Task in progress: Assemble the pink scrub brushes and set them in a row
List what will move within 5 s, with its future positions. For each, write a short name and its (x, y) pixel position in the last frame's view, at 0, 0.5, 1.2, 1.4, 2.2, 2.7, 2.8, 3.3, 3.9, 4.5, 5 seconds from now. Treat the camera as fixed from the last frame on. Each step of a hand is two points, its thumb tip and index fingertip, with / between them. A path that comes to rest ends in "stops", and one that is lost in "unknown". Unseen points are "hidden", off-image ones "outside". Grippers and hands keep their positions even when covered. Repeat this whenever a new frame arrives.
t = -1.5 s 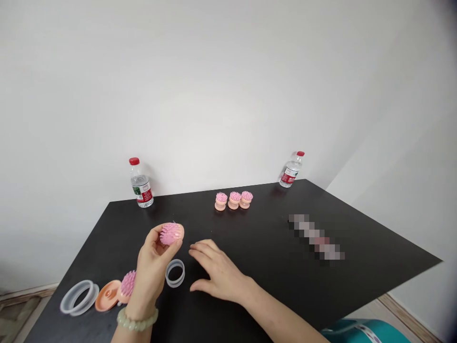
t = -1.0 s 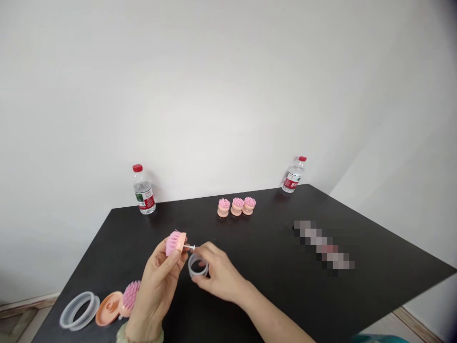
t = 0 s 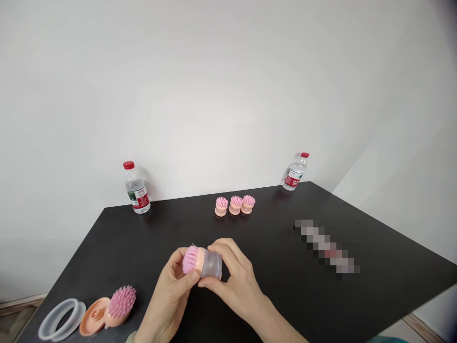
pink bristle brush head: (193, 260) (188, 258) (189, 262) (190, 263) (196, 266) (195, 265) (195, 264) (191, 259) (191, 259) (179, 253) (186, 260)
clear plastic brush body: (212, 264) (206, 262) (207, 263) (207, 263) (214, 267) (213, 267) (213, 265) (209, 259) (208, 260) (195, 252) (203, 256)
peach brush base cap: (213, 277) (213, 277) (213, 277) (213, 277) (213, 277) (213, 277) (213, 277) (213, 277) (213, 277) (212, 272) (213, 254)
left hand: (201, 267)/(197, 253) (194, 262)/(198, 246) (198, 267)/(200, 253) (200, 269)/(199, 255) (209, 278)/(202, 254) (208, 278)/(200, 251) (207, 277)/(198, 251) (201, 266)/(188, 241) (202, 267)/(187, 241) (188, 251)/(185, 242) (195, 260)/(191, 249)
right hand: (197, 276)/(207, 254) (204, 272)/(205, 246) (203, 282)/(205, 244) (204, 280)/(205, 244) (217, 248)/(210, 274) (208, 258)/(210, 272) (217, 249)/(211, 274) (211, 258)/(210, 251) (203, 266)/(207, 256) (212, 288)/(205, 273) (210, 266)/(210, 235)

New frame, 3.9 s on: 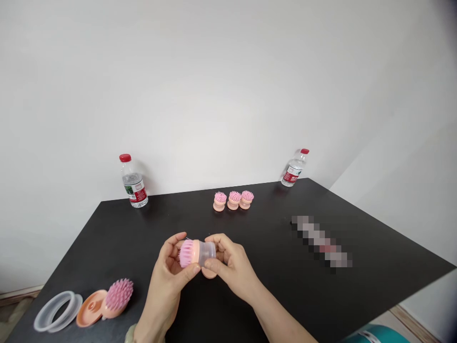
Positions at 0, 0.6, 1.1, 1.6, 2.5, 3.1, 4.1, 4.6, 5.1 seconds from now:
pink bristle brush head: (189, 252) (177, 247) (184, 255) (186, 258) (189, 261) (197, 265) (188, 260) (189, 259) (192, 259)
clear plastic brush body: (207, 253) (194, 245) (202, 250) (202, 254) (203, 259) (210, 260) (204, 253) (204, 250) hidden
peach brush base cap: (208, 272) (210, 264) (214, 246) (214, 250) (215, 256) (218, 254) (213, 250) (209, 244) (201, 227)
left hand: (201, 260)/(186, 235) (187, 244)/(183, 235) (193, 254)/(190, 243) (197, 257)/(197, 246) (199, 259)/(199, 254) (214, 274)/(202, 254) (206, 264)/(197, 246) (206, 261)/(194, 246) (199, 260)/(190, 241)
right hand: (201, 260)/(205, 250) (210, 281)/(203, 266) (209, 259)/(210, 229) (208, 265)/(207, 233) (209, 280)/(206, 241) (213, 256)/(223, 261) (209, 259)/(206, 238) (205, 250)/(199, 245) (205, 261)/(192, 246)

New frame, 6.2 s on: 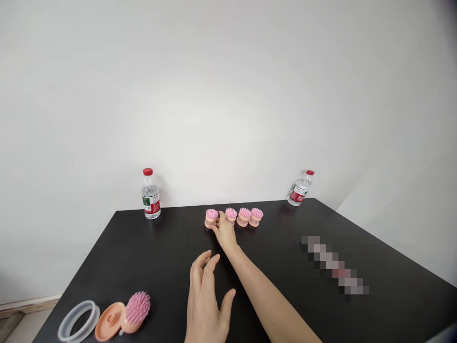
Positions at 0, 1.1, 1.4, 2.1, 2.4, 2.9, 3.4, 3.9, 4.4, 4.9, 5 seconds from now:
pink bristle brush head: (136, 311) (139, 312) (159, 301) (201, 279) (210, 274) (209, 289) (209, 290) (210, 295) (208, 305) (201, 311) (203, 311)
clear plastic brush body: (79, 322) (79, 322) (79, 322) (114, 298) (187, 276) (190, 295) (190, 297) (189, 299) (188, 310) (187, 316) (187, 317)
left hand: (220, 284)/(218, 258) (246, 333)/outside (175, 292)/(175, 263) (121, 298)/(123, 270) (191, 286)/(188, 271) (202, 303)/(202, 276) (201, 306)/(201, 282) (196, 298)/(201, 292) (195, 292)/(201, 305) (195, 280)/(199, 312) (195, 280)/(200, 317)
right hand: (211, 224)/(214, 216) outside/(127, 307) unknown

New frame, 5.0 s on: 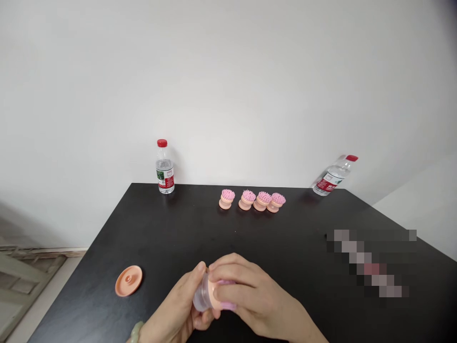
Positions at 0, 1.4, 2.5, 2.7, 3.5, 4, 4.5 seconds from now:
pink bristle brush head: (219, 291) (221, 272) (195, 327) outside (196, 267) (195, 269) (195, 271)
clear plastic brush body: (201, 293) (205, 282) outside outside (214, 267) (212, 268) (213, 272)
peach brush base cap: (129, 280) (129, 280) (125, 288) (168, 256) (229, 267) (227, 272) (227, 272)
left hand: (210, 258)/(215, 294) (221, 287)/(215, 268) unknown
right hand: (222, 300)/(213, 309) (218, 286)/(216, 259) (122, 308)/(118, 286) (159, 276)/(158, 251) (212, 296)/(216, 250) (214, 301)/(213, 254) (213, 300)/(211, 247)

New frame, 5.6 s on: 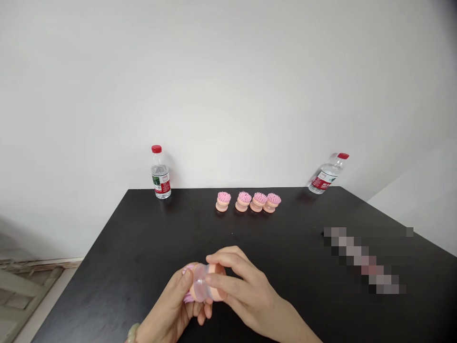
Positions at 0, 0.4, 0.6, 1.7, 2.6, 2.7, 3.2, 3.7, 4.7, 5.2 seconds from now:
pink bristle brush head: (189, 286) (190, 276) (187, 274) (206, 308) (197, 287) (197, 287) (186, 262) (203, 201) (210, 195) (210, 195)
clear plastic brush body: (203, 284) (206, 274) (203, 271) (222, 287) (213, 278) (213, 279) (197, 256) hidden hidden hidden
peach brush base cap: (216, 282) (220, 271) (216, 268) (230, 284) (222, 274) (221, 274) (203, 254) (205, 212) (210, 205) (210, 205)
left hand: (193, 265)/(212, 285) (204, 283)/(205, 274) (206, 283)/(202, 268) (210, 300)/(221, 291) (214, 295)/(208, 271) (215, 295)/(209, 272) (194, 266)/(189, 243) (208, 204)/(203, 196) (245, 277)/(232, 251) unknown
right hand: (220, 285)/(203, 281) (214, 326)/(213, 245) (213, 290)/(210, 254) (215, 253)/(230, 300) (213, 277)/(216, 278) (213, 275)/(216, 278) (222, 245)/(219, 240) (226, 250)/(223, 241) (264, 227)/(264, 217) (266, 195)/(268, 189)

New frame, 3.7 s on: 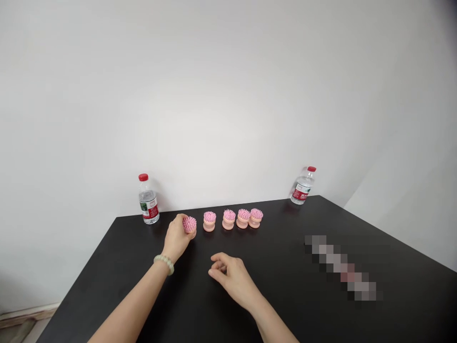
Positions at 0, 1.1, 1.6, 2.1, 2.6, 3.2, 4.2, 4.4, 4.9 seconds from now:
pink bristle brush head: (256, 214) (256, 214) (255, 214) (253, 239) (229, 269) (232, 280) (234, 283) (243, 276) (261, 264)
clear brush body with peach base: (254, 223) (254, 223) (253, 222) (241, 246) (217, 286) (215, 286) (216, 291) (213, 288) (214, 287)
left hand: (194, 226)/(190, 219) (228, 299)/(217, 272) unknown
right hand: (211, 272)/(209, 263) (247, 245)/(247, 234) (250, 211)/(252, 206) (245, 248)/(250, 234) (231, 275)/(223, 270) (228, 295)/(225, 272) (226, 309)/(224, 278) (237, 299)/(234, 267) (265, 273)/(254, 259)

